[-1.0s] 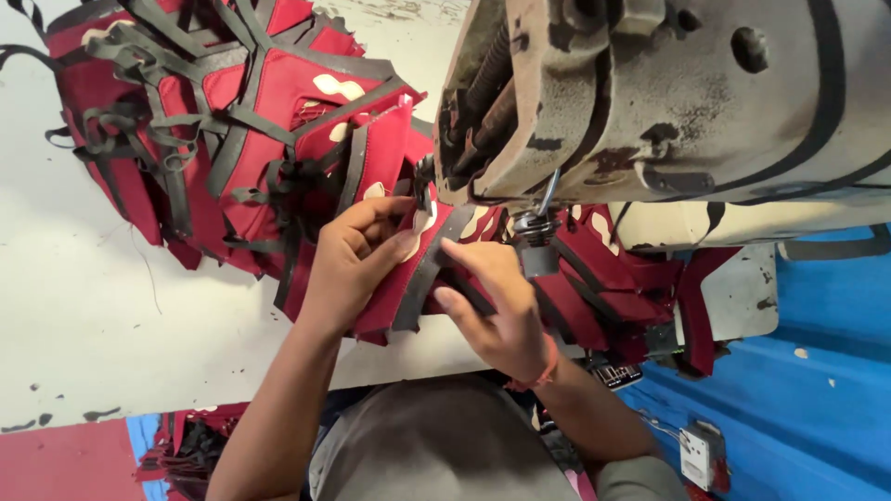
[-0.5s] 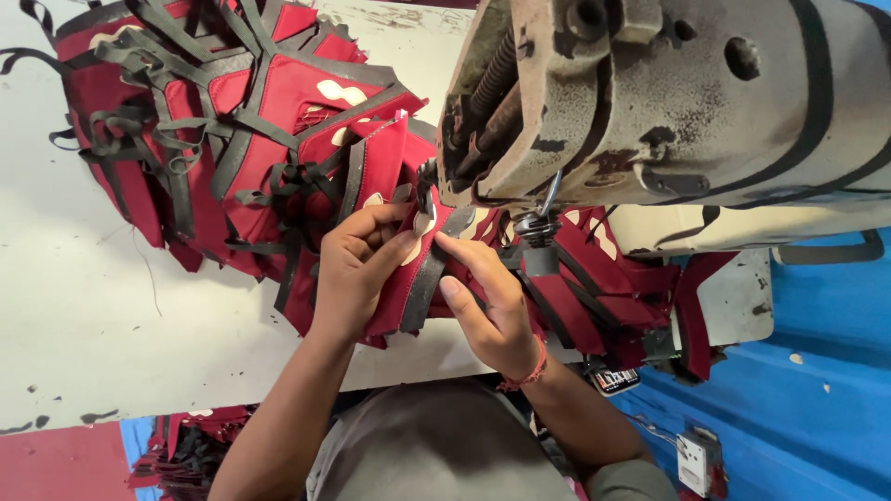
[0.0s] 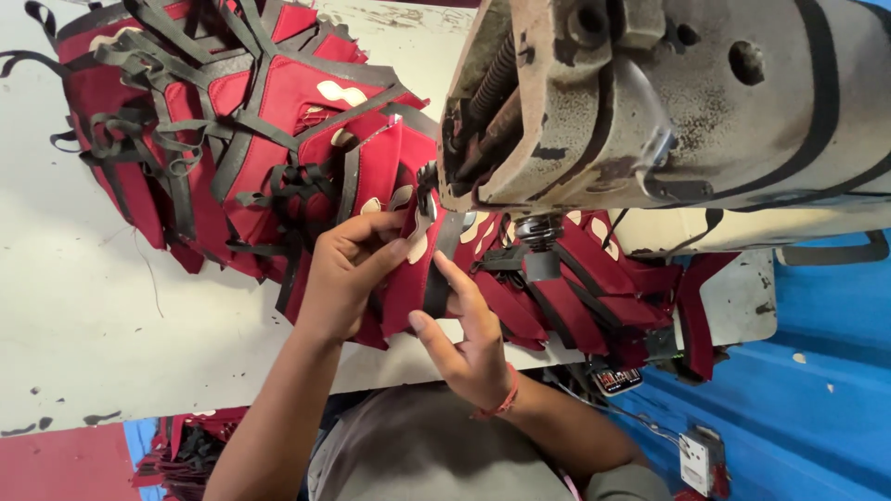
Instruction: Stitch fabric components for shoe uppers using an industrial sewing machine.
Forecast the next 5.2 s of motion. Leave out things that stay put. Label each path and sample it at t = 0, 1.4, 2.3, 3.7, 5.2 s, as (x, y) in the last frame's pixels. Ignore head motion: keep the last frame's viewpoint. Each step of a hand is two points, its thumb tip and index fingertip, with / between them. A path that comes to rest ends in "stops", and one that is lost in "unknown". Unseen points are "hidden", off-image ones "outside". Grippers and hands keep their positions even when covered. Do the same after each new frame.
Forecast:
red shoe upper with grey trim and cream patches: (415, 262) (414, 196) (409, 181) (420, 268) (378, 163)
left hand: (405, 247)/(415, 225) (408, 218)/(405, 196) (410, 212)/(399, 199) (415, 226)/(412, 185) (386, 198)/(391, 143)
right hand: (414, 319)/(439, 255) (464, 277)/(456, 233) (482, 236)/(465, 214) (422, 303)/(414, 257) unknown

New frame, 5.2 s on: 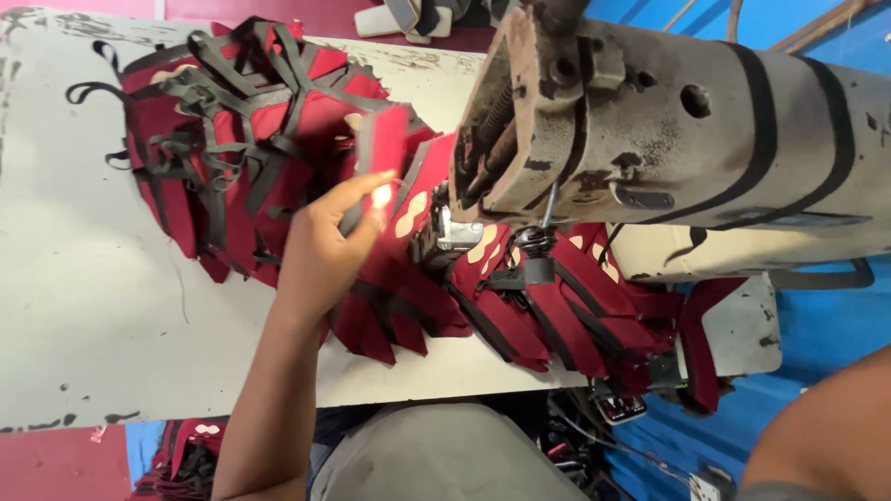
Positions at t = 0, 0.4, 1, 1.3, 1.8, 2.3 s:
red shoe upper with grey trim and cream patches: (376, 188) (369, 219) stops
red shoe upper with grey trim and cream patches: (482, 273) (482, 273) (472, 266) (467, 291) (431, 301) (423, 284)
left hand: (386, 220)/(393, 172) (368, 219)/(373, 188) (448, 296)/(450, 270) (455, 317)/(441, 275) (394, 254)/(377, 216) (415, 267)/(413, 237)

